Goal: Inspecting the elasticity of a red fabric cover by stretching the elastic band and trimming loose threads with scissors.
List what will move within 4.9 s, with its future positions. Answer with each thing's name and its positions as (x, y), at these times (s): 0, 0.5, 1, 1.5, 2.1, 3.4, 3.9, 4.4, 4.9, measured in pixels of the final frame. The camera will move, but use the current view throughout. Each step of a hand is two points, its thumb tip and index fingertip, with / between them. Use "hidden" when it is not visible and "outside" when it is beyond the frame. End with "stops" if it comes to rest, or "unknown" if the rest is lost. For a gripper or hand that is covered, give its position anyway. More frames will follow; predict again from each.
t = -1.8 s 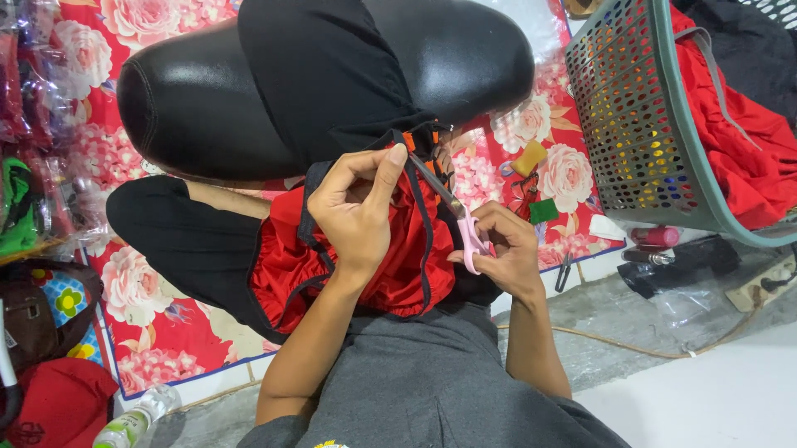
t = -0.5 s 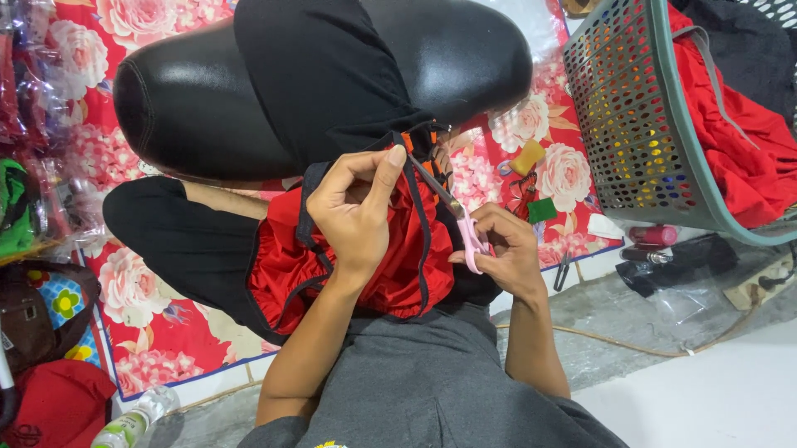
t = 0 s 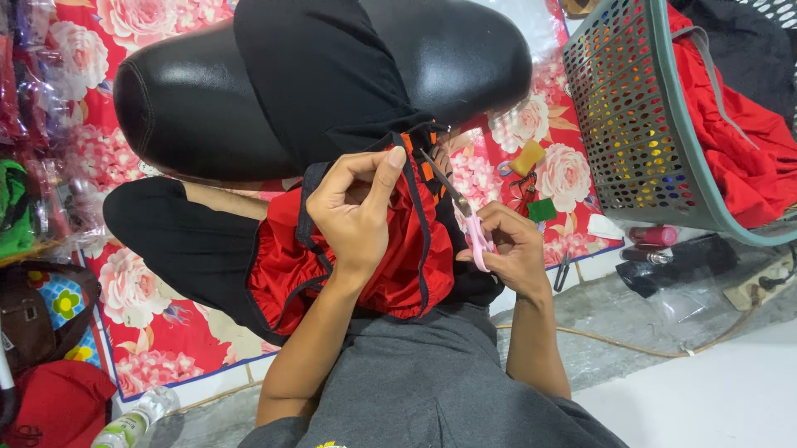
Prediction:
red fabric cover with dark elastic band: (380, 259) (383, 256) (389, 255) (402, 257) (436, 258) (390, 261) (395, 261) (385, 249) (384, 242)
pink-handled scissors: (466, 212) (502, 215) (491, 226) hidden hidden hidden hidden hidden hidden
left hand: (397, 150)/(394, 153) (392, 159)/(392, 158) (394, 172)/(392, 168) (410, 181)/(407, 180) (438, 198)/(435, 187) (306, 242)/(312, 252) (323, 247)/(347, 233) (247, 234)/(280, 228) (315, 249)/(321, 218)
right hand: (455, 252)/(478, 244) (511, 241)/(520, 233) (507, 245)/(501, 234) (470, 258)/(474, 217) (482, 211)/(484, 204) (474, 212)/(478, 211) (492, 224)/(475, 213) (480, 199)/(470, 209) (497, 183)/(484, 217)

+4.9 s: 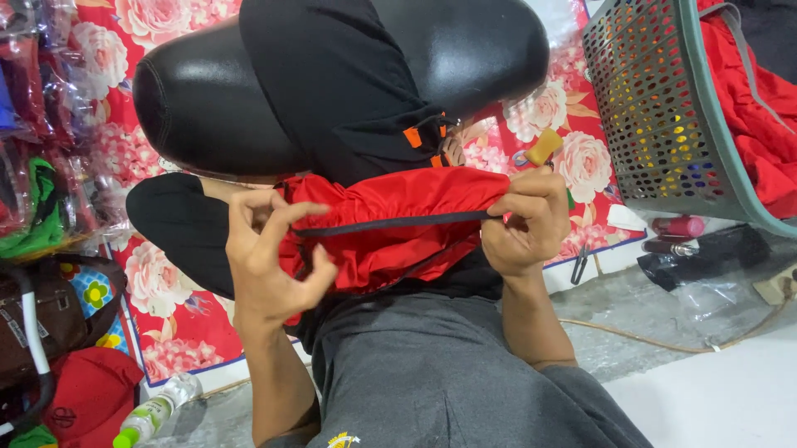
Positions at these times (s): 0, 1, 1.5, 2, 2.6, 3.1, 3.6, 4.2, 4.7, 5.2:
red fabric cover with dark elastic band: (389, 233) (355, 227) (425, 255) (407, 240) (395, 227) (390, 222) (393, 231) (385, 232) (415, 223) (406, 226)
left hand: (320, 240)/(324, 210) (213, 260)/(204, 270) (330, 232)/(337, 234) (318, 201)/(318, 183) (245, 227)/(262, 236) (323, 239)/(304, 208) (363, 192)/(369, 202) (288, 217)/(300, 231) (352, 253)/(339, 259) (317, 214)/(331, 223)
right hand: (505, 171)/(491, 207) (484, 219)/(493, 210) (544, 176)/(554, 171) (521, 170)/(525, 155) (553, 172)/(550, 194) (502, 175)/(510, 197) (466, 198)/(476, 211) (497, 195)/(504, 189) (566, 195)/(560, 213) (517, 176)/(515, 189)

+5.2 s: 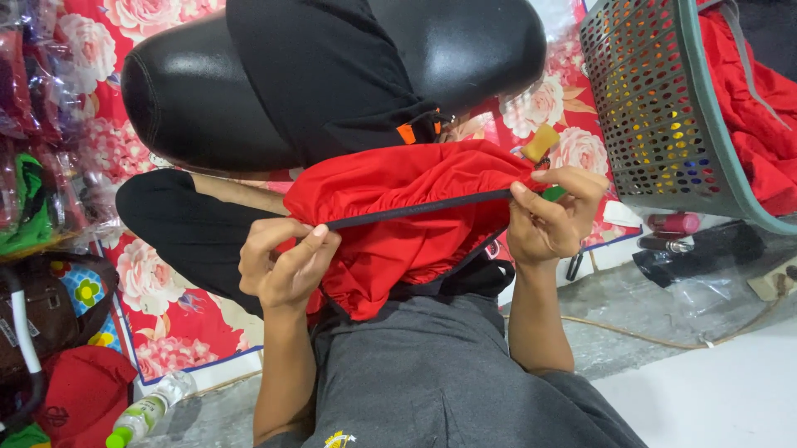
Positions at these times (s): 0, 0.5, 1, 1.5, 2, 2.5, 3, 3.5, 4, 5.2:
red fabric cover with dark elastic band: (401, 224) (404, 237) (399, 240) (392, 233) (406, 233) (385, 215) (428, 262) (399, 237) (400, 233) (409, 255)
left hand: (310, 213)/(324, 222) (343, 226)/(346, 241) (324, 189)/(330, 222) (284, 212)/(301, 221) (383, 198)/(392, 205) (250, 205)/(258, 223) (282, 254)/(279, 272) (276, 211)/(281, 223) (278, 203)/(282, 215) (325, 207)/(327, 216)
right hand: (514, 173)/(512, 186) (492, 206)/(493, 218) (494, 162)/(489, 193) (504, 178)/(499, 186) (504, 180)/(509, 213) (510, 208)/(522, 207) (551, 259)/(571, 236) (524, 185)/(513, 190) (525, 171)/(518, 175) (482, 176)/(475, 190)

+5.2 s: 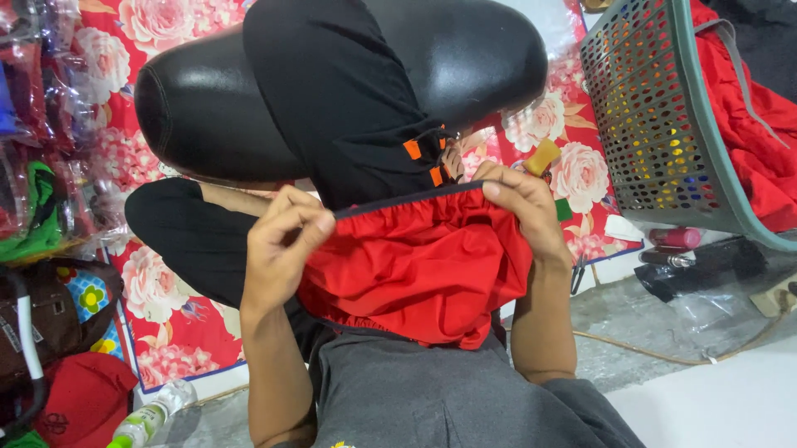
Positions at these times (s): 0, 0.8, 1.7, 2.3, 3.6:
red fabric cover with dark elastic band: (413, 265) (410, 243) (406, 249) (395, 259) (398, 241)
left hand: (332, 217)/(334, 225) (377, 231)/(382, 214) (307, 203)/(320, 211) (242, 225)/(245, 226) (254, 222)/(262, 230)
right hand: (485, 188)/(479, 202) (473, 190)/(489, 209) (502, 186)/(519, 177) (484, 208)/(483, 206) (478, 205)/(479, 212)

